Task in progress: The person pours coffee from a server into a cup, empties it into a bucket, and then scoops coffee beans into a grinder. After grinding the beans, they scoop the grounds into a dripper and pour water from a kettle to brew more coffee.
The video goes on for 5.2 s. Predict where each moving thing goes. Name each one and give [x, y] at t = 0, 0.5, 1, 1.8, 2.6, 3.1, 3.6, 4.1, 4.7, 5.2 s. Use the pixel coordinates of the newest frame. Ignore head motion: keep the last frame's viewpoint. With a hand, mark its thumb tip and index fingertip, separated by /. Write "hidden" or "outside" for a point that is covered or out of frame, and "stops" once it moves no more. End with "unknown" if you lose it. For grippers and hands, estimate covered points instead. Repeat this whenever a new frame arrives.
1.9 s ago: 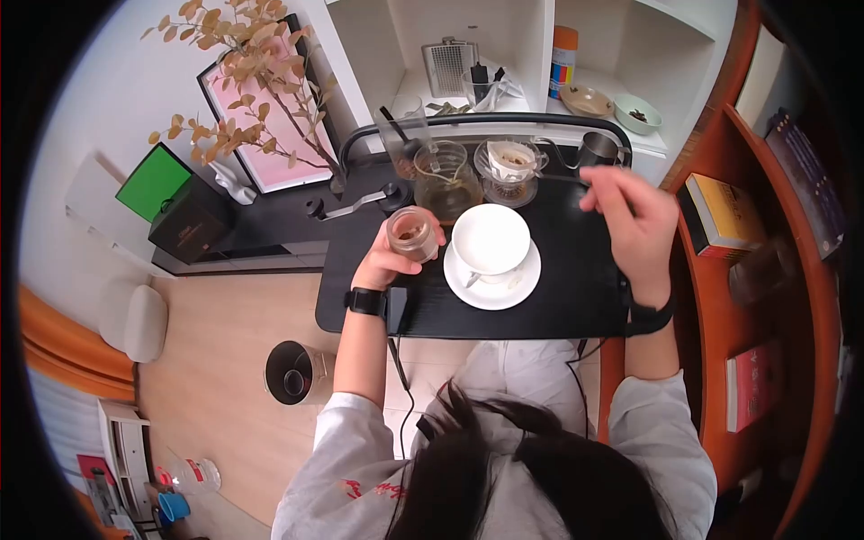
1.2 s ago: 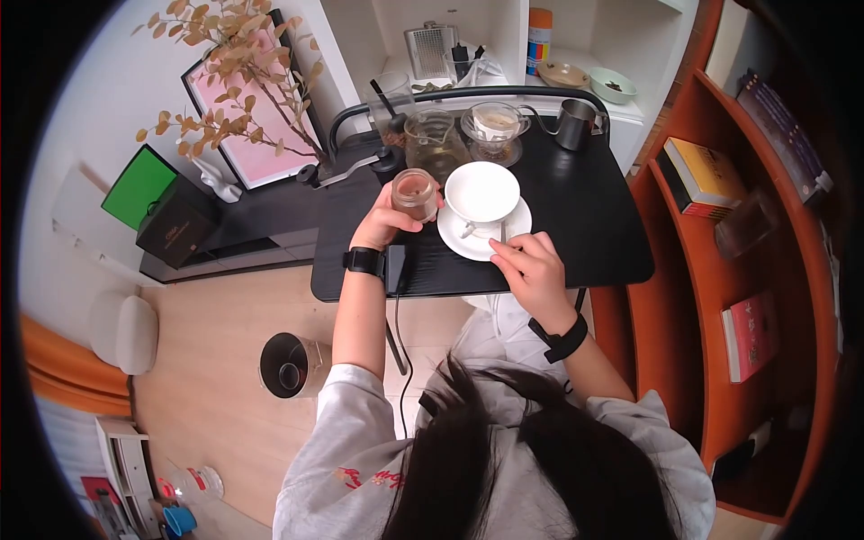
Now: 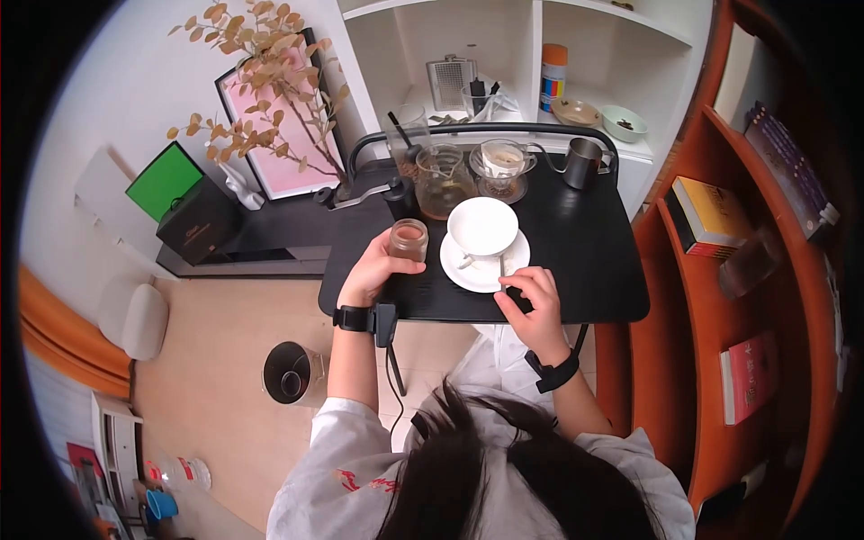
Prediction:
small glass grounds jar: [408, 242] [417, 250] [417, 252] [415, 249] [419, 257] [417, 257] hidden hidden hidden hidden
black hand-crank coffee grinder: [401, 198] [401, 198] [401, 198] [376, 189] [400, 234] [399, 228] [400, 226] [402, 223] stops
left hand: [420, 271]/[421, 237] [434, 271]/[419, 234] [432, 276]/[416, 235] [430, 270]/[409, 237] [432, 272]/[410, 240] [434, 271]/[407, 238] [436, 270]/[406, 228] [435, 277]/[422, 247] stops
right hand: [499, 297]/[505, 283] [504, 295]/[507, 285] [473, 240]/[466, 222] [374, 185]/[369, 161] [404, 232]/[385, 210] [387, 232]/[397, 195] [395, 239]/[393, 202] [401, 241]/[409, 209] stops

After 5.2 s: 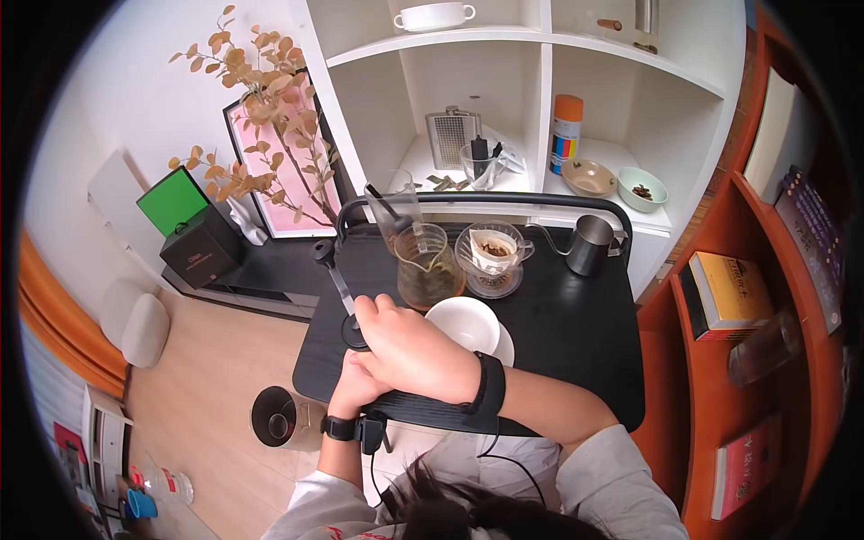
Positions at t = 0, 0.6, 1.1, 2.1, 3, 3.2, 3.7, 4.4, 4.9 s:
small glass grounds jar: hidden [396, 357] [396, 356] [394, 355] [399, 370] [399, 360] [380, 318] stops
black hand-crank coffee grinder: [358, 332] [372, 335] [371, 334] [372, 334] [377, 337] [375, 329] [360, 284] stops
clear dripper with paper filter: [491, 252] [491, 252] [492, 253] [414, 211] stops
steel gooseneck kettle: [589, 244] [589, 244] [589, 244] [589, 244] [589, 244] [588, 244] [582, 243] [569, 211] [515, 187]
left hand: [406, 375]/[395, 350] [407, 378]/[396, 333] [402, 376]/[395, 329] [401, 375]/[394, 329] [342, 295]/[381, 293] [345, 286]/[373, 295] [339, 245]/[367, 258] [330, 251]/[367, 255] [331, 252]/[366, 256]
right hand: [362, 354]/[372, 320] [532, 212]/[537, 215] [526, 240]/[526, 253] [454, 203]/[452, 222] [623, 208]/[627, 227] [618, 213]/[620, 229] [603, 216]/[609, 240] [603, 184]/[605, 193] [562, 155]/[581, 176]

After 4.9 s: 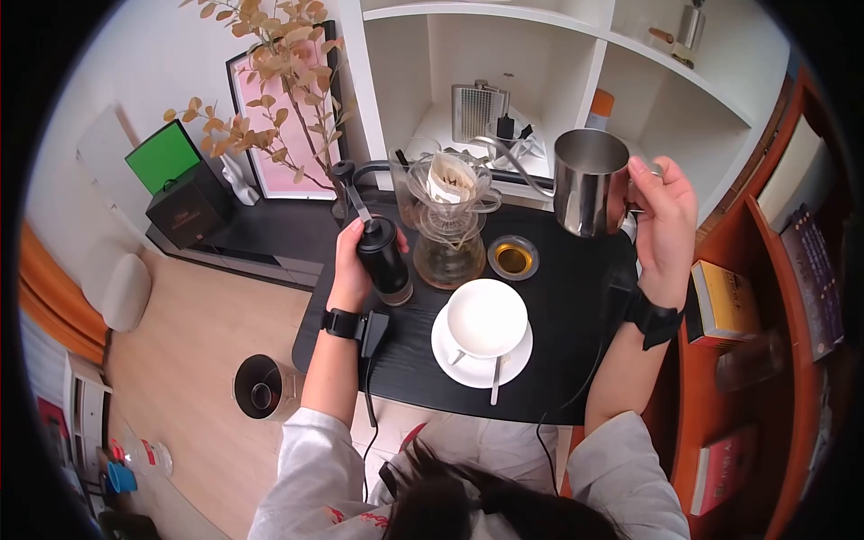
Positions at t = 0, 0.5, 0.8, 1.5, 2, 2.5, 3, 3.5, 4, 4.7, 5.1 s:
steel gooseneck kettle: [590, 182] [594, 177] [600, 177] [585, 181] [574, 178] [585, 176] [572, 131] [555, 121] [569, 132] [580, 140] [597, 147]
right hand: [632, 159]/[644, 183] [582, 170]/[605, 192] [583, 175]/[606, 196] [575, 191]/[602, 206] [563, 189]/[589, 202] [568, 189]/[595, 205] [574, 184]/[602, 202] [573, 179]/[603, 192] [584, 184]/[613, 198] [592, 181]/[620, 197] [619, 173]/[644, 194]

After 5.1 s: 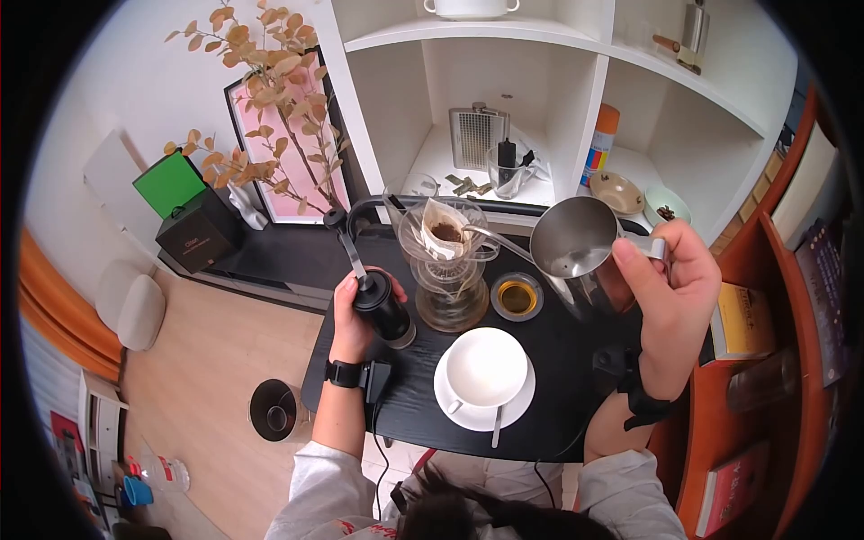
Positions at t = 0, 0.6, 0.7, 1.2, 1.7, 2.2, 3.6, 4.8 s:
clear dripper with paper filter: [444, 238] [444, 238] [444, 238] [444, 238] [444, 238] [444, 238] [448, 235] [522, 271]
steel gooseneck kettle: [583, 255] [602, 218] [608, 217] [616, 254] [619, 261] [614, 275] stops
right hand: [619, 240]/[648, 261] [654, 189]/[667, 217] [656, 191]/[671, 219] [644, 230]/[655, 244] [647, 245]/[648, 252] [575, 212]/[571, 210] [490, 237]/[490, 254] [558, 264]/[563, 273]

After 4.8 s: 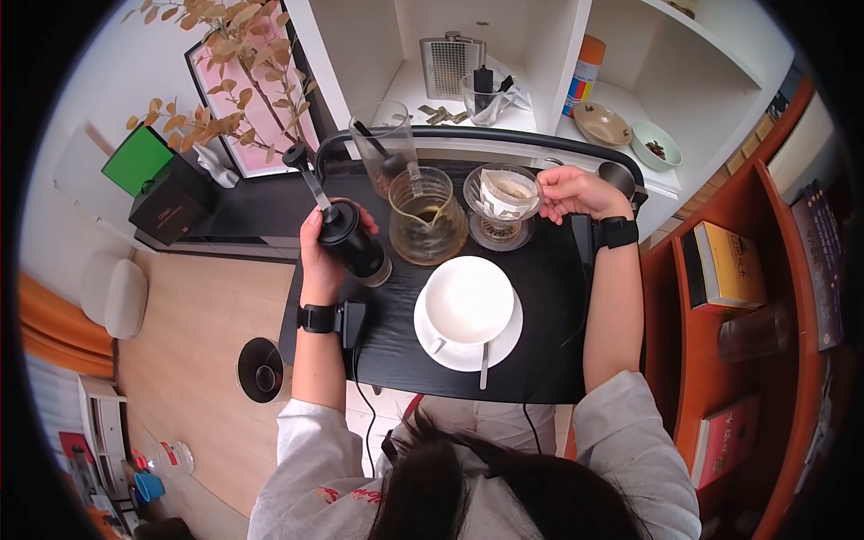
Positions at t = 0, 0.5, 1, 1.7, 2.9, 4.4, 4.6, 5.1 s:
small glass grounds jar: [374, 273] hidden hidden [372, 273] [347, 286] [352, 282] stops
glass coffee server: [427, 219] [427, 219] [427, 219] [427, 219] [397, 237] [371, 245] [373, 248] [386, 244]
right hand: [542, 189]/[548, 199] [544, 192]/[545, 201] [545, 192]/[546, 200] [535, 176]/[528, 151] [372, 215]/[409, 186] [406, 296]/[421, 231] [409, 300]/[425, 239] [421, 301]/[436, 244]

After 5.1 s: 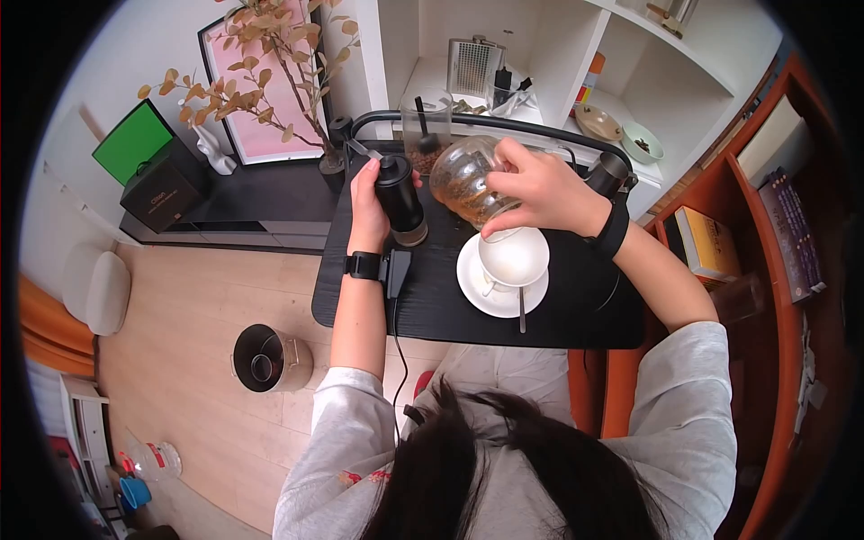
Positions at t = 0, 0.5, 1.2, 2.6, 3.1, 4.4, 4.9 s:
clear dripper with paper filter: [529, 182] [529, 182] [529, 182] [529, 182] [529, 182] [527, 172] [530, 163]
glass coffee server: [474, 184] [476, 183] [476, 185] [465, 196] [460, 199] [467, 192] [467, 192]
right hand: [492, 236]/[507, 190] [493, 237]/[508, 193] [492, 242]/[510, 195] [459, 196]/[471, 165] [441, 177]/[462, 163] [532, 196]/[513, 137] [538, 186]/[519, 127]

